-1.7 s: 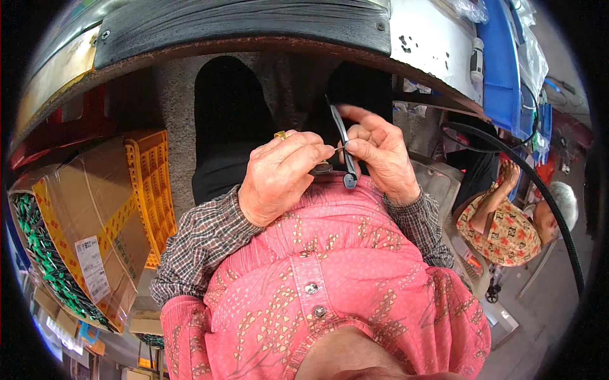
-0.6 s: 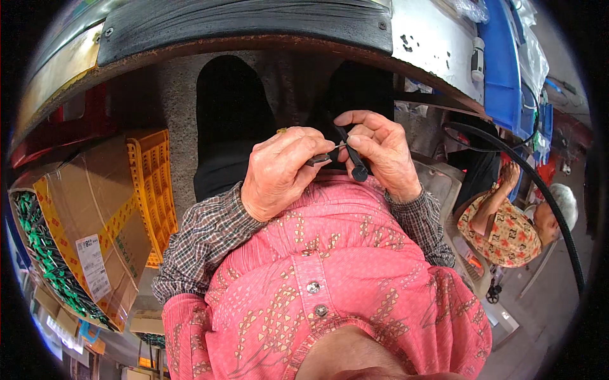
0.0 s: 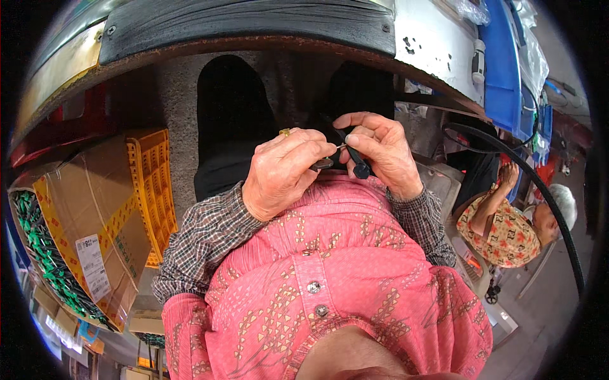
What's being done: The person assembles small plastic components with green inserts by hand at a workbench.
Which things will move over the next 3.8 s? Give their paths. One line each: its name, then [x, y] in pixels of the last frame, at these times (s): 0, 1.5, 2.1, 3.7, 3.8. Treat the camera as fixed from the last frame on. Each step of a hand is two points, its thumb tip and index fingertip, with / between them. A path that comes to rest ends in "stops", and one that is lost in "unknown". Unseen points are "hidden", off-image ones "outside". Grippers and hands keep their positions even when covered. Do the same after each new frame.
black drawing compass with green adjusting wheel: [340, 152] [322, 147] [329, 154] [294, 158] [294, 158]
left hand: [320, 164]/[329, 149] [317, 156]/[318, 140] [312, 164]/[316, 149] [291, 166]/[290, 154] [292, 165]/[291, 153]
right hand: [349, 136]/[338, 124] [352, 125]/[339, 139] [340, 138]/[336, 123] [324, 159]/[322, 145] [324, 159]/[322, 145]

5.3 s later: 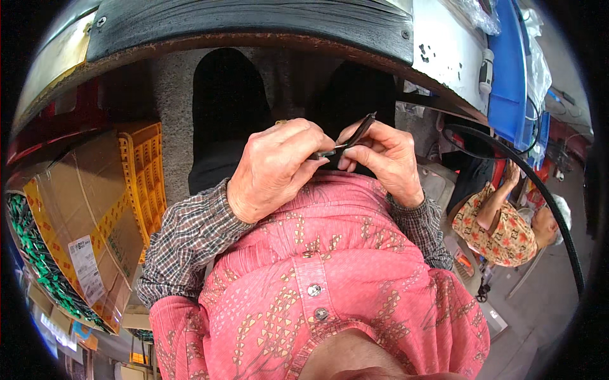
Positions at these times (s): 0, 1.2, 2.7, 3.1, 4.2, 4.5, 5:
black drawing compass with green adjusting wheel: [338, 148] [332, 152] [320, 131] [328, 125] [327, 132] [325, 133] [321, 135]
left hand: [318, 161]/[329, 144] [314, 164]/[319, 148] [317, 124]/[318, 89] [330, 128]/[319, 80] [333, 122]/[318, 58] [329, 123]/[314, 58] [324, 113]/[308, 57]
right hand: [349, 148]/[343, 141] [347, 136]/[334, 121] [316, 177]/[340, 100] [311, 176]/[355, 87] [310, 170]/[342, 96] [311, 175]/[339, 101] [312, 180]/[333, 105]

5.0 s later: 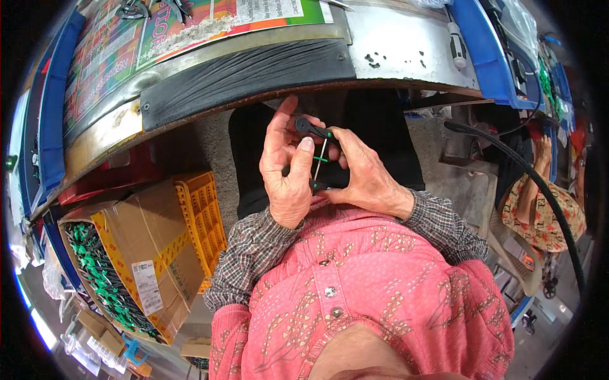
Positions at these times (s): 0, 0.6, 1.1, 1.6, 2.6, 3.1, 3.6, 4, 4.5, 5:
left hand: [310, 140]/[291, 102] [302, 138]/[284, 102] [295, 139]/[282, 105] [296, 141]/[278, 105] [297, 136]/[284, 102] [296, 136]/[285, 103] [293, 132]/[283, 101] [296, 131]/[283, 100] [302, 129]/[286, 100] [309, 129]/[299, 102]
right hand: [326, 196]/[327, 131] [321, 194]/[321, 131] [319, 192]/[318, 131] [320, 194]/[320, 133] [319, 194]/[317, 136] [317, 193]/[317, 137] [316, 191]/[315, 140] [316, 189]/[314, 145] [313, 184]/[314, 152] [312, 181]/[319, 159]

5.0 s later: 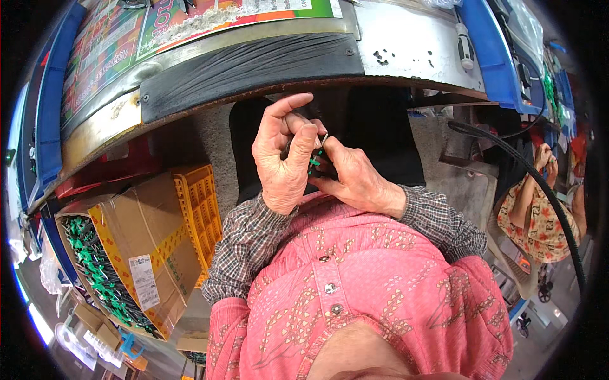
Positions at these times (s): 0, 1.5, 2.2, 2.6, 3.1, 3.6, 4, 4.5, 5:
left hand: [314, 125]/[303, 97] [299, 142]/[300, 126] [296, 131]/[307, 125] [304, 132]/[315, 128] [307, 133]/[317, 129] unknown
right hand: [314, 178]/[321, 155] [328, 162]/[325, 164] [325, 165]/[325, 168] [324, 161]/[320, 164] [318, 160]/[317, 158] [315, 158]/[316, 159] [314, 157]/[317, 158] [312, 157]/[316, 158] [315, 165]/[318, 159]

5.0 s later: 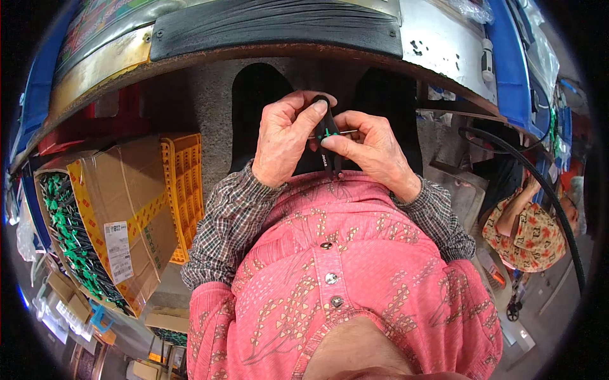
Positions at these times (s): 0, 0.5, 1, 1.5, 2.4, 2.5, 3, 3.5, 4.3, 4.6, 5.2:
left hand: [323, 103]/[332, 103] [323, 104]/[331, 103] [324, 107]/[328, 92] [326, 128]/[319, 85] [329, 144]/[321, 85] [329, 145]/[323, 85] [330, 150]/[331, 89] [329, 149]/[326, 85] [327, 143]/[317, 79] stops

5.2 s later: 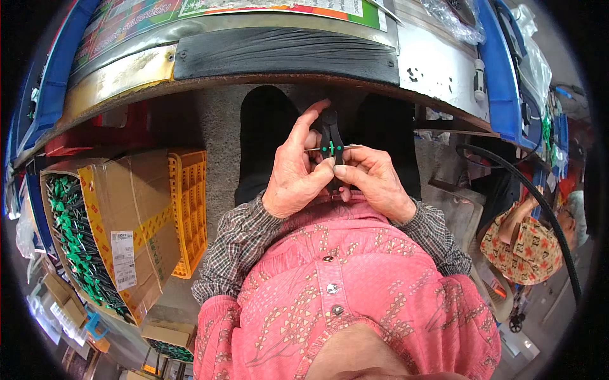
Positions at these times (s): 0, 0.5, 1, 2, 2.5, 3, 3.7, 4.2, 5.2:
black drawing compass with green adjusting wheel: [331, 148] [331, 148] [330, 147] [327, 155] [326, 153] [325, 153] [324, 157] stops
left hand: [329, 162]/[321, 105] [329, 161]/[322, 112] [328, 158]/[320, 113] [322, 139]/[324, 127] [323, 134]/[324, 122] [326, 166]/[313, 118] [320, 168]/[311, 117] [326, 171]/[309, 113] [313, 179]/[313, 118]
right hand: [336, 168]/[330, 164] [336, 168]/[328, 162] [336, 166]/[328, 160] [331, 175]/[327, 170] [331, 173]/[325, 168] [333, 176]/[324, 164] [329, 178]/[326, 175] [331, 175]/[323, 167] [333, 181]/[328, 177]

